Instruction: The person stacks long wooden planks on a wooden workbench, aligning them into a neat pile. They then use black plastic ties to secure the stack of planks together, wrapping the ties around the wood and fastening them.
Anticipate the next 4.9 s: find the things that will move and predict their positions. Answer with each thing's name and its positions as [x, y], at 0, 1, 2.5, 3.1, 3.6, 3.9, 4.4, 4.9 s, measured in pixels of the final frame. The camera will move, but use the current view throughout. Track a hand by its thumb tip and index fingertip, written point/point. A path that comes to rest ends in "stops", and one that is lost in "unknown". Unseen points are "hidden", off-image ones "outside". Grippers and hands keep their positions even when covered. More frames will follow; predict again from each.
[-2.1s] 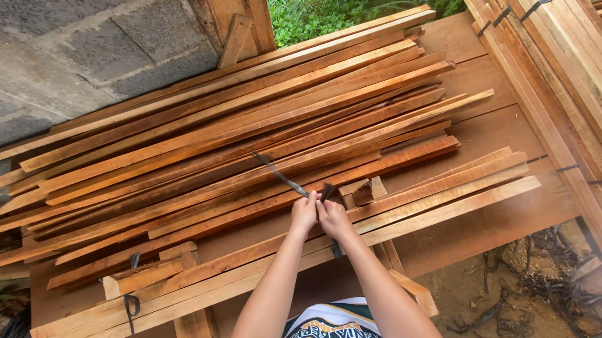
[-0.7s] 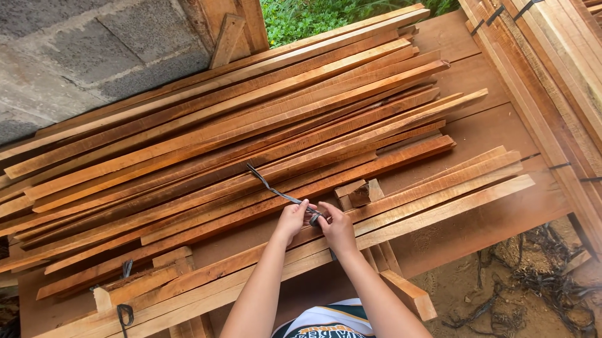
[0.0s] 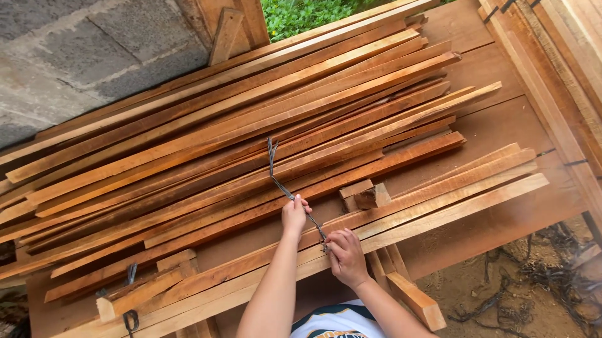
black plastic tie: [303, 210] [320, 204] [322, 216] [324, 211] [322, 205] [321, 204] [314, 209] [314, 207]
left hand: [297, 196]/[307, 206] [316, 201]/[323, 208] [323, 265]/[318, 225] [327, 217]/[329, 225] [320, 202]/[326, 213] [319, 205]/[325, 216] [312, 202]/[319, 209] [312, 200]/[320, 208]
right hand: [326, 250]/[325, 245] [329, 231]/[328, 240] [326, 243]/[326, 239] [326, 245]/[327, 245] [327, 243]/[328, 245] [331, 234]/[325, 238] [328, 256]/[325, 256] [328, 252]/[327, 254]

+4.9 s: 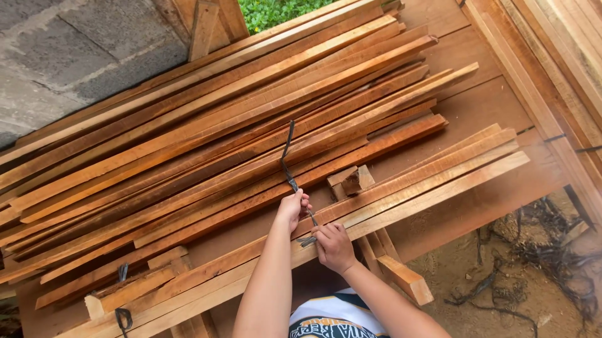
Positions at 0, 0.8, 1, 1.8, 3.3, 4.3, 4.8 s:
black plastic tie: [300, 196] [304, 207] [305, 202] [304, 193] [313, 199] [325, 200] [317, 208]
left hand: [299, 190]/[307, 198] [319, 218]/[319, 214] [314, 207]/[318, 213] [304, 197]/[311, 203] [301, 215]/[306, 211] [309, 210]/[311, 210] [311, 212]/[313, 211]
right hand: [315, 238]/[313, 239] [315, 235]/[314, 235] [315, 235]/[314, 235] [319, 231]/[317, 230] [311, 207]/[309, 210] [315, 212]/[314, 212] [305, 219]/[315, 226]

